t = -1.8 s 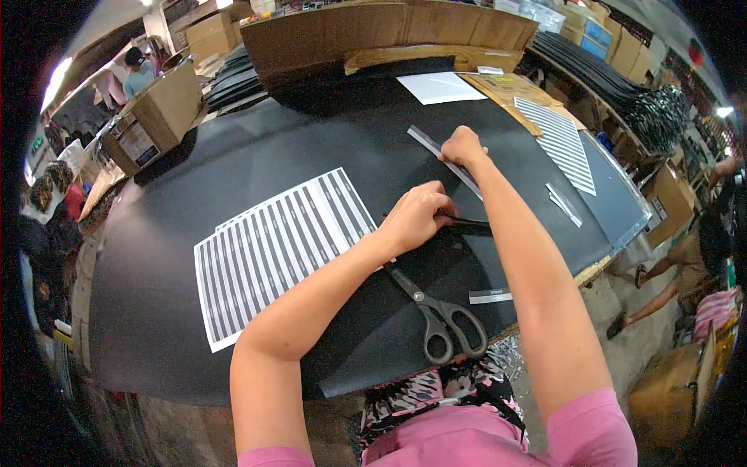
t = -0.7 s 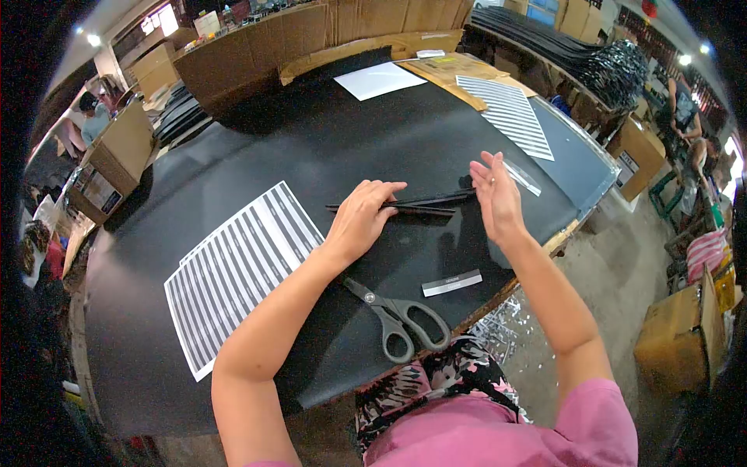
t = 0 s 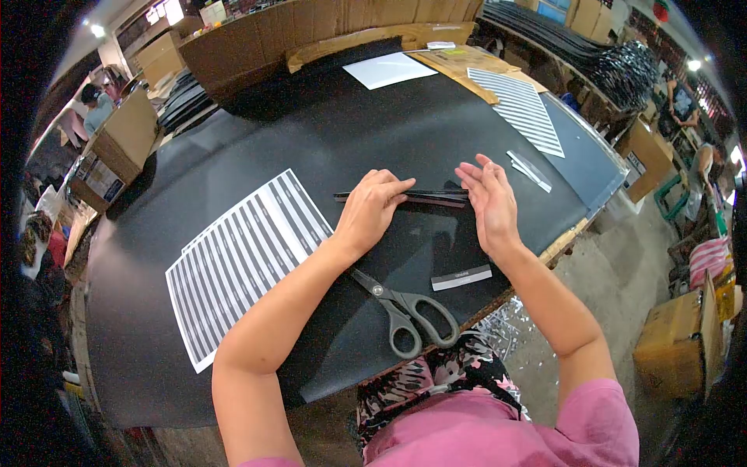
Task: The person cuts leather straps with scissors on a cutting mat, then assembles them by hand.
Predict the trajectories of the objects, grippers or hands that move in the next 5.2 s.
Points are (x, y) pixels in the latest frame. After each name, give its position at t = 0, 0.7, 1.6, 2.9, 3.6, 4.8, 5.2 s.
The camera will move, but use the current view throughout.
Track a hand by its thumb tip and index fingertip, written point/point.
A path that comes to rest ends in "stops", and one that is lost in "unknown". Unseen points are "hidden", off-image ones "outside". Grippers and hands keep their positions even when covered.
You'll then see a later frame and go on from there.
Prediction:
short black-and-white strip: (461, 277) (461, 277) (461, 277) (461, 277) (461, 277) (442, 206) (441, 202)
left hand: (403, 199)/(411, 180) (416, 197)/(421, 182) (415, 196)/(422, 182) stops

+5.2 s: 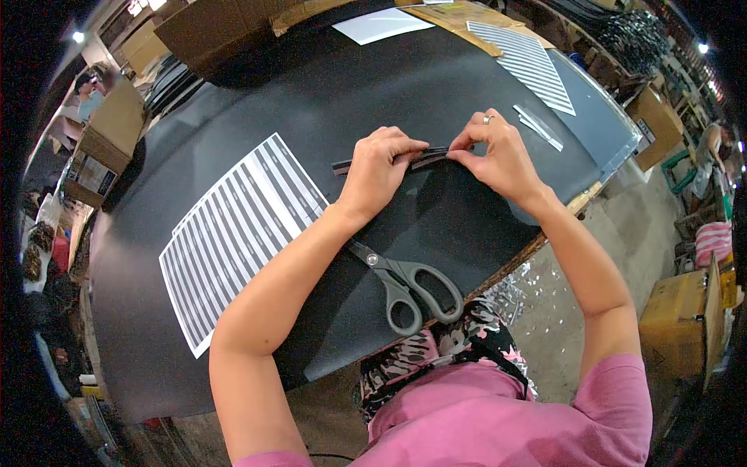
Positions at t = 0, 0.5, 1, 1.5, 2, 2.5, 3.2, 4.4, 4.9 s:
bundle of long black-and-white strips: (404, 159) (402, 158) (403, 158) (424, 153) (427, 160) (421, 162) (391, 161) (397, 162) (411, 170)
left hand: (412, 154)/(424, 142) (411, 155)/(424, 142) (410, 155)/(424, 143) (440, 162)/(450, 140) (425, 159)/(436, 150) (428, 165)/(438, 154) (416, 149)/(415, 142) (430, 161)/(431, 150) (435, 167)/(444, 157)
right hand: (455, 155)/(460, 151) (453, 153)/(456, 149) (455, 151)/(456, 143) (462, 148)/(457, 118) (455, 162)/(449, 149) (459, 159)/(453, 136) (417, 321)/(413, 295) (484, 169)/(492, 132) (465, 162)/(462, 152)

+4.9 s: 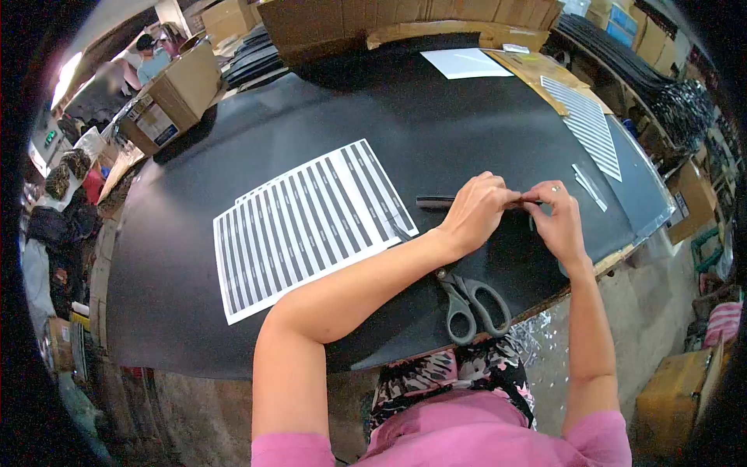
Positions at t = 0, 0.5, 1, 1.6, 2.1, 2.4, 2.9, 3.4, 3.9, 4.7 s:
left hand: (505, 204)/(514, 197) (509, 206)/(514, 194) (507, 206)/(515, 196) (498, 198)/(505, 183) (499, 198)/(511, 189) stops
right hand: (530, 205)/(529, 196) (542, 208)/(556, 174) (539, 208)/(548, 171) (542, 200)/(541, 194) stops

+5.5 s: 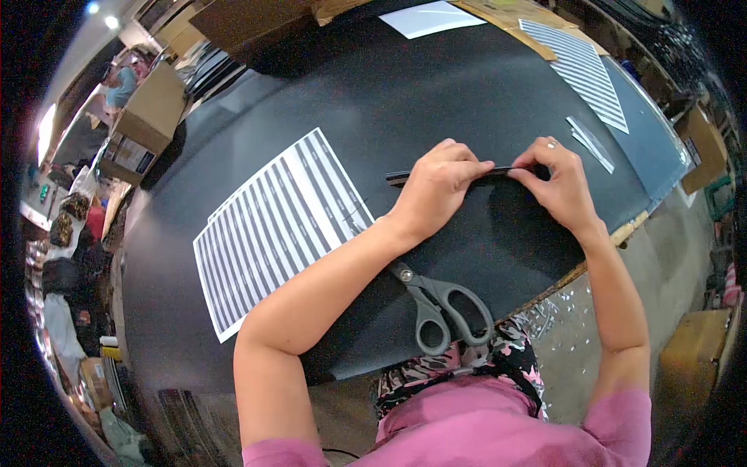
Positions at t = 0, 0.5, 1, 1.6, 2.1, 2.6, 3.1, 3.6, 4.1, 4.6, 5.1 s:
large dark-handled scissors: (420, 287) (420, 287) (420, 287) (420, 287) (470, 321) (583, 339) (563, 323) (564, 322) (564, 335) (561, 348) (613, 244)
bundle of long black-and-white strips: (462, 173) (463, 172) (451, 185) (453, 184) (444, 205) (483, 270) (488, 289) (486, 290) (489, 301) (489, 315) (504, 302)
left hand: (473, 178)/(491, 163) (474, 176)/(490, 162) (485, 186)/(494, 173) (482, 185)/(486, 173) (480, 186)/(482, 173) (520, 257)/(520, 245) (526, 282)/(524, 272) (526, 284)/(526, 275) (528, 295)/(528, 285) (527, 313)/(528, 302) (542, 294)/(541, 282)
right hand: (515, 174)/(522, 167) (521, 173)/(511, 138) (516, 184)/(515, 153) (473, 325)/(481, 307) (495, 365)/(503, 313) (572, 384)/(576, 352) (548, 371)/(558, 336) (547, 368)/(559, 335) (546, 379)/(561, 344) (539, 388)/(555, 358) (574, 292)/(605, 258)

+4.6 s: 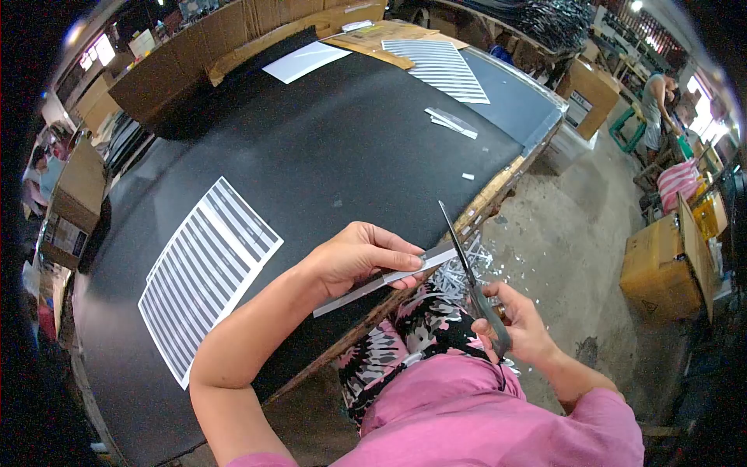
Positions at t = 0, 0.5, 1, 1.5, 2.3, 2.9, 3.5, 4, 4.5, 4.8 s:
large dark-handled scissors: (477, 290) (473, 181) (461, 132) (449, 116) (482, 130) (472, 284) (463, 278) (460, 277) stops
bundle of long black-and-white strips: (388, 276) (391, 256) (397, 231) (398, 228) (388, 233) (383, 240) (386, 243) stops
left hand: (417, 261)/(421, 256) (417, 237)/(419, 232) (398, 233)/(411, 207) (392, 257)/(414, 221) (385, 250)/(403, 217) (381, 255)/(401, 222) stops
right hand: (469, 325)/(475, 299) (444, 224)/(465, 192) (445, 175)/(455, 143) (441, 164)/(448, 133) (465, 185)/(476, 147) (481, 335)/(476, 297) (468, 325)/(468, 289) (465, 323)/(467, 291) (460, 324)/(465, 287) (458, 323)/(464, 287)

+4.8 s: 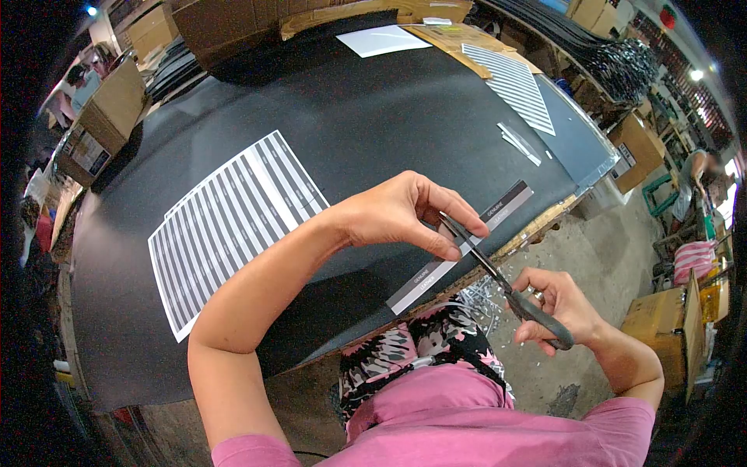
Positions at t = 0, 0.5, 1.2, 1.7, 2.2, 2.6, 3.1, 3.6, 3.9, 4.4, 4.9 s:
large dark-handled scissors: (511, 292) (510, 293) (505, 289) (503, 289) (538, 272) (493, 183) (458, 185) stops
bundle of long black-and-white strips: (462, 246) (461, 248) (463, 252) (459, 252) (427, 210) (387, 205) (385, 206) (387, 203) stops
left hand: (454, 261)/(482, 232) (453, 262)/(479, 233) (456, 268)/(481, 239) (456, 269)/(481, 240) (421, 223)/(441, 195) (383, 212)/(400, 190) (381, 216)/(397, 196) stops
right hand: (507, 339)/(514, 306) (505, 337)/(513, 309) (503, 332)/(510, 305) (500, 331)/(513, 305) (531, 314)/(539, 274) (477, 197)/(507, 166) (529, 158)/(518, 141) (574, 199)/(568, 190) (549, 172)/(546, 153) (589, 186)/(585, 170) (563, 127)/(565, 122)

